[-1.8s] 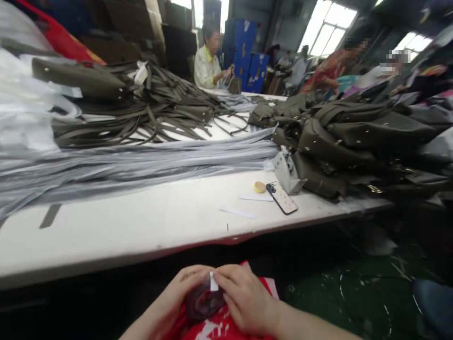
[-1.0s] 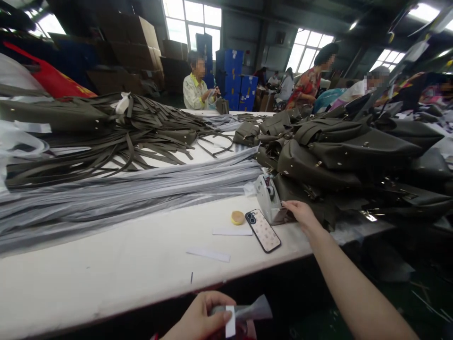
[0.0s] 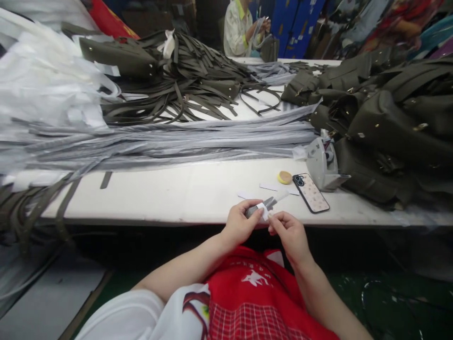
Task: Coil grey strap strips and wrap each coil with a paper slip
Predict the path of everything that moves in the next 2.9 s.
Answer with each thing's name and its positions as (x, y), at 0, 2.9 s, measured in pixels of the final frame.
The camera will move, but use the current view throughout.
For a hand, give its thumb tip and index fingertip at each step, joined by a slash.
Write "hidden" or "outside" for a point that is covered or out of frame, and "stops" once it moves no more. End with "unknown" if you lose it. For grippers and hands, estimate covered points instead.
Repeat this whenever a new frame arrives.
grey strap coil with white paper band: (258, 212) (190, 170)
left hand: (263, 211)/(262, 204) (201, 185)/(203, 178)

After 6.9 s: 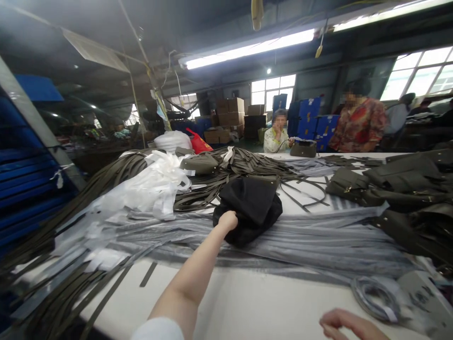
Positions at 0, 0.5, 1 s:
black fabric bag: (248, 208) (260, 241) (248, 249)
right hand: (321, 310)/(321, 312) (275, 240)/(268, 213) (319, 251)/(313, 244)

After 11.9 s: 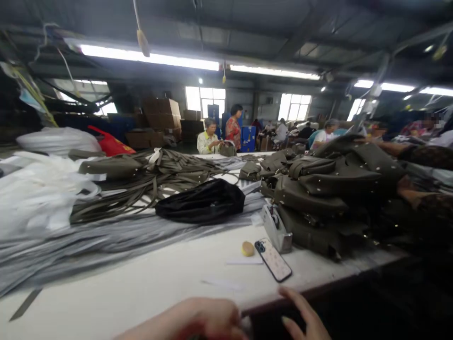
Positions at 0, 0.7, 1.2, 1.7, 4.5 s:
grey strap in clear sleeve: (246, 327) (282, 306) hidden hidden (238, 265)
left hand: (256, 333)/(254, 339) (240, 333)/outside (259, 278)/(256, 285) (239, 253)/(246, 254) (233, 271)/(237, 262)
right hand: (285, 318)/(283, 292) (336, 298)/(336, 298) unknown

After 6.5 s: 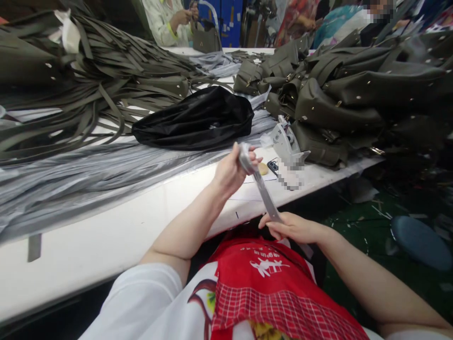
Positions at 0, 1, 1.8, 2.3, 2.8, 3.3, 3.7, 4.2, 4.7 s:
grey strap in clear sleeve: (249, 166) (279, 210) (245, 254) (237, 241) (241, 237) (242, 238) (242, 239) (244, 241) (237, 234)
white paper slip: hidden hidden (243, 198) (243, 198) (243, 198) (240, 199) (241, 199) (240, 196) (255, 232)
left hand: (242, 149)/(257, 157) (272, 194)/(276, 197) (248, 236)/(253, 240) (237, 223)/(247, 230) (241, 219)/(250, 224) (241, 221)/(250, 224) (241, 222)/(250, 225) (244, 226)/(252, 226) (236, 217)/(242, 223)
right hand: (271, 223)/(264, 228) (279, 216)/(272, 214) (250, 244)/(252, 248) (270, 178)/(270, 177) (254, 188)/(253, 183) (247, 200)/(243, 199) (248, 201)/(243, 200) (247, 196)/(245, 196) (257, 224)/(262, 229)

